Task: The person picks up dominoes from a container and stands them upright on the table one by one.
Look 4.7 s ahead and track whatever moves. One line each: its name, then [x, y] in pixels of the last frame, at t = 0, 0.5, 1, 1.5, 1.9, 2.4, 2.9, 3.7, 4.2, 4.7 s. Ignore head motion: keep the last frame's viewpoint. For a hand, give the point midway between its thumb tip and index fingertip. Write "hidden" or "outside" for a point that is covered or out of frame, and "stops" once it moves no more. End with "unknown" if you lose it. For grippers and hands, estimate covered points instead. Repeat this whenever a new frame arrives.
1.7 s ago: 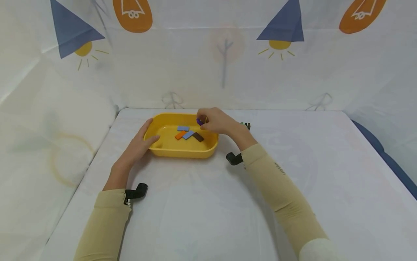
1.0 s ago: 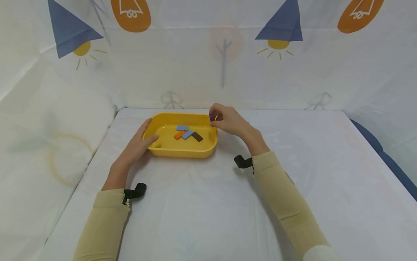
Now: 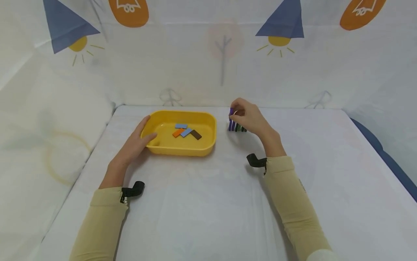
purple domino: [232, 112] [243, 112] [250, 113] [253, 119] [252, 124] [251, 126] stops
right hand: [232, 113] [244, 112] [252, 114] [254, 119] [253, 125] [252, 126] [252, 126] [250, 116] [237, 111] [219, 113]

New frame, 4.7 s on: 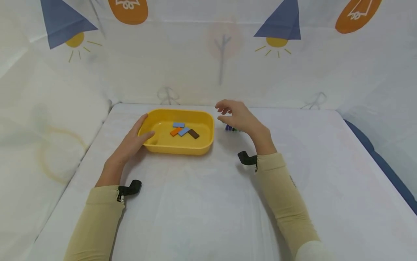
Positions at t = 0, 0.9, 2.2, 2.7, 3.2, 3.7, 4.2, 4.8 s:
dark brown domino: [194, 133] [194, 133] hidden [192, 132] [194, 131] [197, 126] [206, 123] [217, 117]
right hand: [217, 113] [197, 124] [194, 135] [195, 137] [193, 135] [194, 131] [203, 126] [215, 117]

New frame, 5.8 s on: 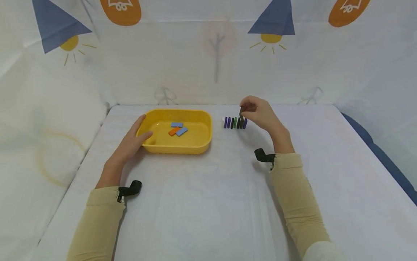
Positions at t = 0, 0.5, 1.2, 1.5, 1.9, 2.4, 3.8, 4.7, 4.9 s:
dark brown domino: [242, 110] [250, 112] [250, 118] [250, 120] [249, 122] stops
right hand: [243, 109] [250, 111] [251, 116] [251, 119] [250, 121] [250, 122] [244, 111] [210, 107] [203, 109]

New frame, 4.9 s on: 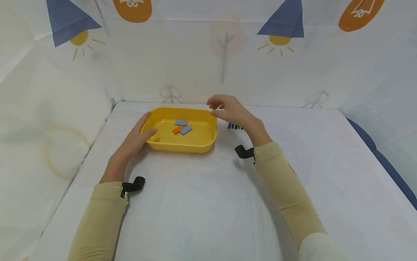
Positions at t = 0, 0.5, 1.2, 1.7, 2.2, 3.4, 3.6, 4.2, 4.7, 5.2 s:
light blue domino: [186, 130] [186, 130] [186, 130] [183, 131] [187, 134] [191, 137] [191, 137] [192, 133] [196, 129] [199, 124]
right hand: [209, 109] [197, 118] [187, 128] [183, 132] [187, 134] [192, 137] [193, 136] [194, 136] [197, 132] [198, 127]

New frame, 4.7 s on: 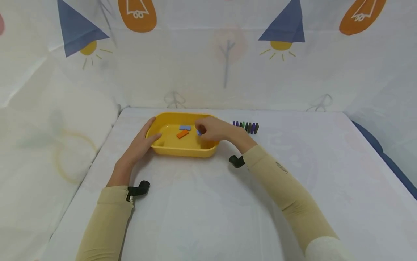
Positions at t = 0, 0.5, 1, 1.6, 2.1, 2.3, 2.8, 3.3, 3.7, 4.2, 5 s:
light blue domino: [199, 133] [203, 128] [211, 122] [232, 115] [244, 113] [249, 113] [259, 115] [262, 117] [262, 121] [261, 125] [261, 126]
right hand: [200, 136] [202, 131] [212, 126] [232, 116] [246, 115] [251, 115] [260, 115] [265, 117] [265, 122] [263, 126] [263, 128]

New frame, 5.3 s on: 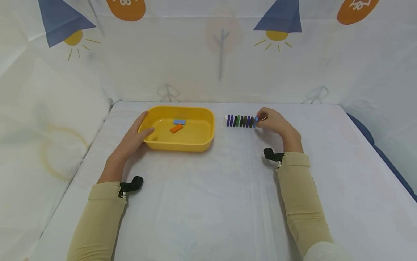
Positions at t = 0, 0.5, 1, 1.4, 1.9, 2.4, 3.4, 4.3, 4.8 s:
right hand: [259, 122] [261, 115] [256, 107] [245, 107] [225, 109] [205, 114] [176, 123] [175, 132] [174, 132]

